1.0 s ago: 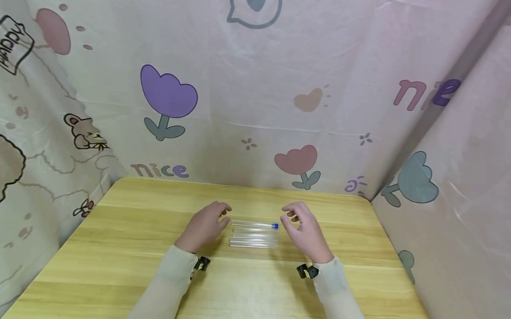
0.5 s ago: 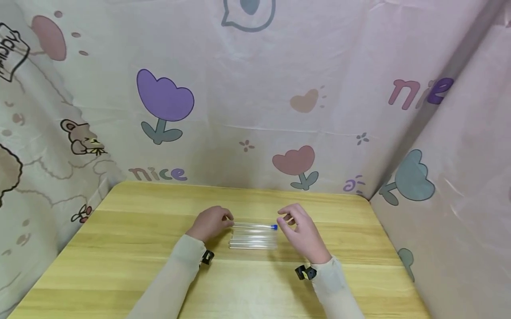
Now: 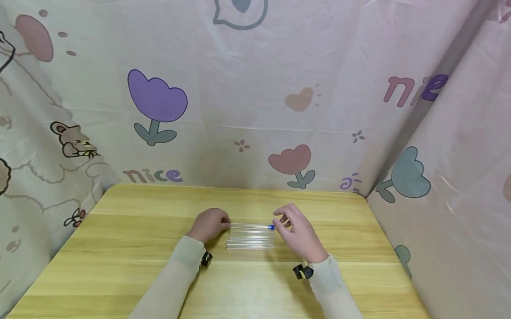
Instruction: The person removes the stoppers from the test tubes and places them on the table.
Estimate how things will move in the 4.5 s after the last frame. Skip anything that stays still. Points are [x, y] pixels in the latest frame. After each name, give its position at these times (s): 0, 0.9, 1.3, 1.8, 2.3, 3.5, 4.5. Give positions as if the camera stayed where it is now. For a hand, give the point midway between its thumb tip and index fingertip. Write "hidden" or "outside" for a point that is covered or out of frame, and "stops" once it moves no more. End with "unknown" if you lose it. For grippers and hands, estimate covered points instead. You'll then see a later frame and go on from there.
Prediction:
clear glass test tube: [250, 227] [256, 207] [257, 214] [252, 216] [252, 214] [253, 212] [254, 218]
blue stopper: [271, 228] [292, 204] [290, 215] stops
left hand: [225, 228] [220, 214] [219, 218] [216, 217] [219, 217] [218, 213] [218, 224]
right hand: [268, 221] [280, 206] [288, 213] [283, 217] stops

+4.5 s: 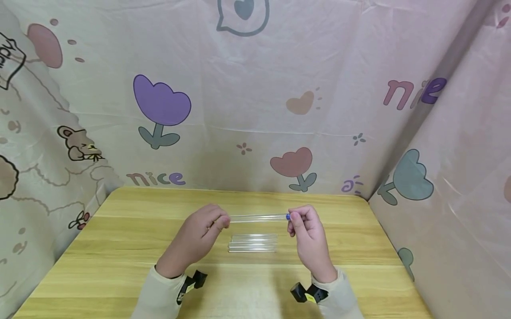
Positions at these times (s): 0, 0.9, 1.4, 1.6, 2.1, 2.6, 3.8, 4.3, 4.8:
clear glass test tube: [256, 218] [254, 211] [254, 209] [254, 207] [258, 220] [256, 229] stops
left hand: [221, 225] [223, 213] [224, 212] [224, 211] [230, 220] [233, 226] [226, 215] [227, 217] [229, 220]
right hand: [286, 215] [285, 214] [285, 210] [286, 210] [287, 211] [287, 212] [284, 213] [292, 216] [295, 225]

